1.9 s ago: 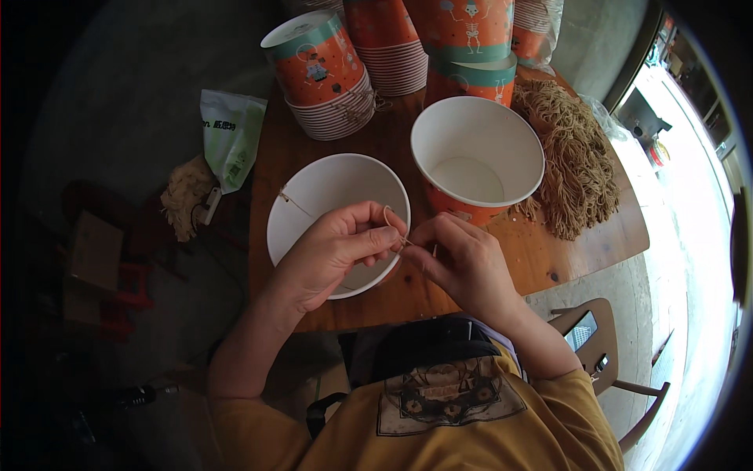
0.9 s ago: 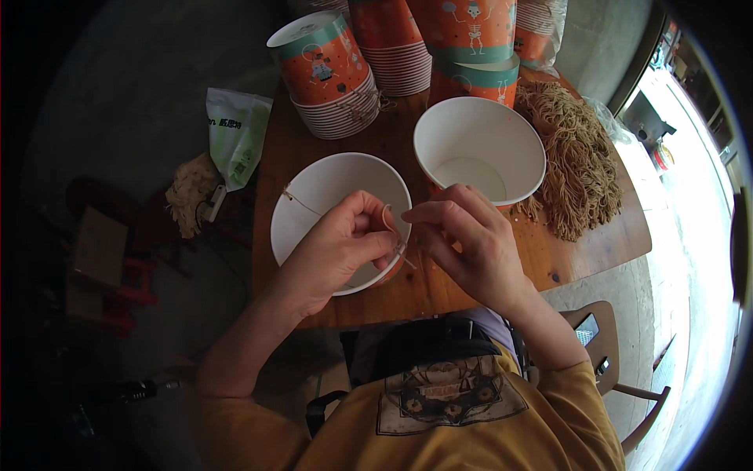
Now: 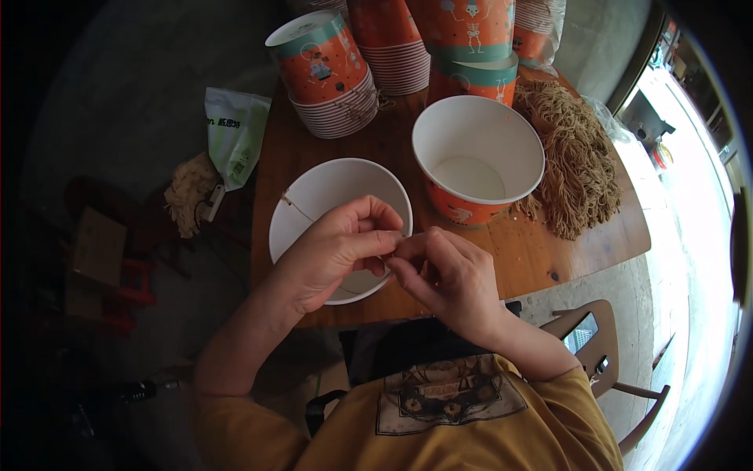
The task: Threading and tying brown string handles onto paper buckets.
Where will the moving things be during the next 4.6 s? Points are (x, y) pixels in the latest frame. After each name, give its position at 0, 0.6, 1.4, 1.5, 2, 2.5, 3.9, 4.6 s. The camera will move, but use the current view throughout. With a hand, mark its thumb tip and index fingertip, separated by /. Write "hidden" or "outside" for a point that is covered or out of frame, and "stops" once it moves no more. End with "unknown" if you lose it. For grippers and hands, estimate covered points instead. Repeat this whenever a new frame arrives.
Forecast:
brown string handle: (389, 245) (398, 251) (388, 256) (388, 253) (399, 260) (394, 252) (399, 258) (400, 255)
left hand: (396, 234)/(397, 227) (394, 236)/(393, 232) (395, 260)/(393, 239) (395, 262)/(394, 240) (395, 265)/(394, 251) (392, 257)/(396, 229) (394, 261)/(387, 254) (394, 260)/(391, 256)
right hand: (396, 265)/(406, 253) (408, 261)/(412, 243) (411, 261)/(421, 252) (413, 263)/(425, 250) (418, 250)/(421, 237) (409, 264)/(415, 247) (414, 269)/(419, 258) (413, 266)/(418, 258)

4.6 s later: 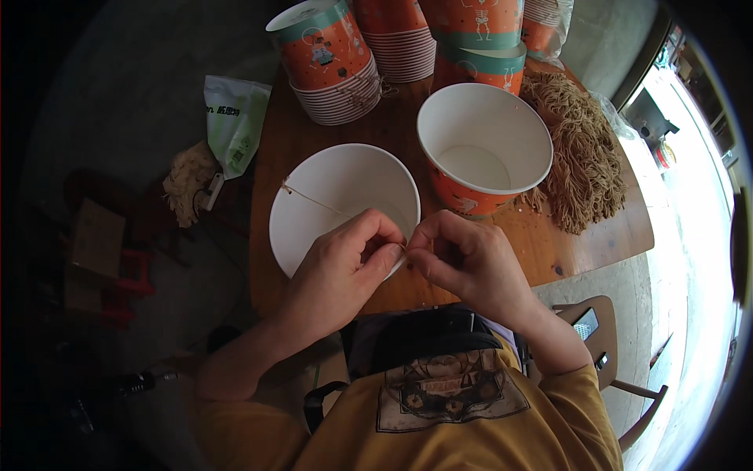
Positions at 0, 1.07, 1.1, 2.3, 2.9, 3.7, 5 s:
brown string handle: (402, 245) (408, 242) (408, 242) (419, 242) (418, 242) (417, 251) (420, 241)
left hand: (396, 250)/(393, 246) (402, 237)/(400, 222) (402, 237)/(400, 222) unknown
right hand: (416, 256)/(422, 248) (420, 250)/(429, 239) (420, 251)/(429, 239) (434, 243)/(431, 237) (431, 247)/(434, 241) (431, 261)/(432, 252) (434, 260)/(439, 254)

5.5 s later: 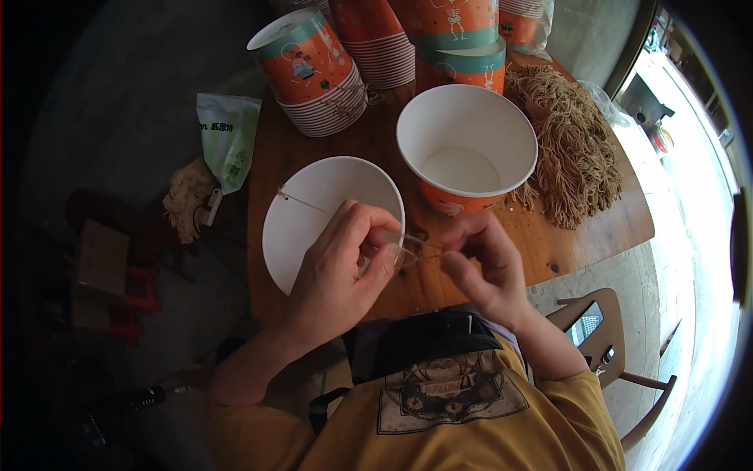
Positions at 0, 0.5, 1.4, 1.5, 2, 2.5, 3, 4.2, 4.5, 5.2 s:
orange paper bucket with white interior: (334, 227) (339, 235) (242, 122) (234, 48) (291, 32) (298, 51) stops
orange paper bucket with white interior: (466, 150) (466, 150) (466, 150) (466, 150) (466, 150) (466, 150) (469, 148) (415, 162) (397, 161) (378, 156)
brown string handle: (405, 243) (357, 221) hidden hidden hidden hidden hidden hidden hidden hidden
brown string handle: hidden hidden hidden hidden hidden hidden hidden (524, 196) (514, 188) (411, 201)
left hand: (389, 247)/(391, 233) (413, 274)/(419, 257) (169, 69)/(193, 53) (147, 59)/(176, 37) (276, 27)/(213, 12) (273, 67)/(241, 45) (416, 200)/(443, 174) (377, 191)/(389, 182) (369, 187)/(377, 169) (350, 184)/(363, 158)
right hand: (441, 259)/(439, 244) (438, 266)/(428, 264) (287, 111)/(273, 41) outside outside (508, 40)/(493, 41) (523, 167)/(516, 156) (514, 199)/(514, 191) (446, 243)/(446, 235) (395, 204)/(401, 196)

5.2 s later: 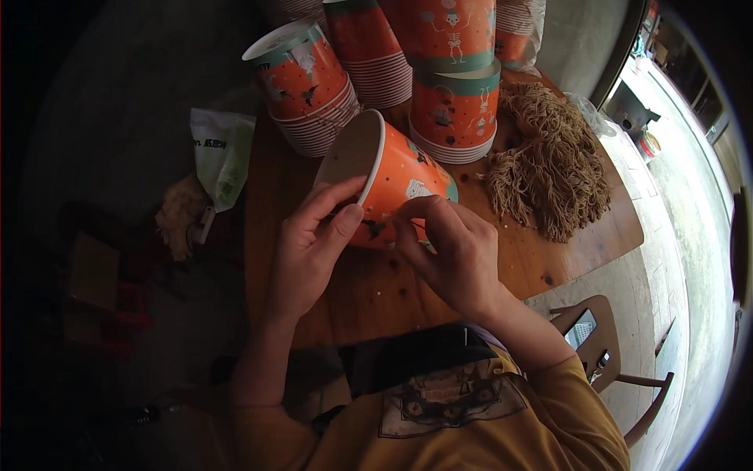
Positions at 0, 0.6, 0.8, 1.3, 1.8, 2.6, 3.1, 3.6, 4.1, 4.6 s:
orange paper bucket with white interior: (384, 180) (387, 176) (384, 187) (376, 195) (406, 191) (408, 191) (428, 197) (426, 194) (432, 199) (430, 199)
brown string handle: (416, 224) (496, 252) (503, 255) (427, 233) (435, 212) (483, 238) (485, 216) (490, 202) (494, 210) (495, 226)
left hand: (358, 207)/(368, 181) (375, 205)/(389, 183) (387, 209)/(399, 204) (415, 211)/(408, 212) (428, 191)/(430, 199) (455, 180)/(459, 186) (483, 211)/(491, 218) (488, 198)/(496, 207) (487, 215)/(497, 213) (482, 223)/(490, 213)
right hand: (401, 227)/(407, 219) (401, 219)/(412, 213) (408, 224)/(426, 216) (436, 234)/(444, 225) (442, 225)/(451, 204) (477, 200)/(467, 182) (469, 163)/(462, 157) (493, 224)/(504, 216) (480, 247)/(483, 250) (497, 237)/(509, 218)

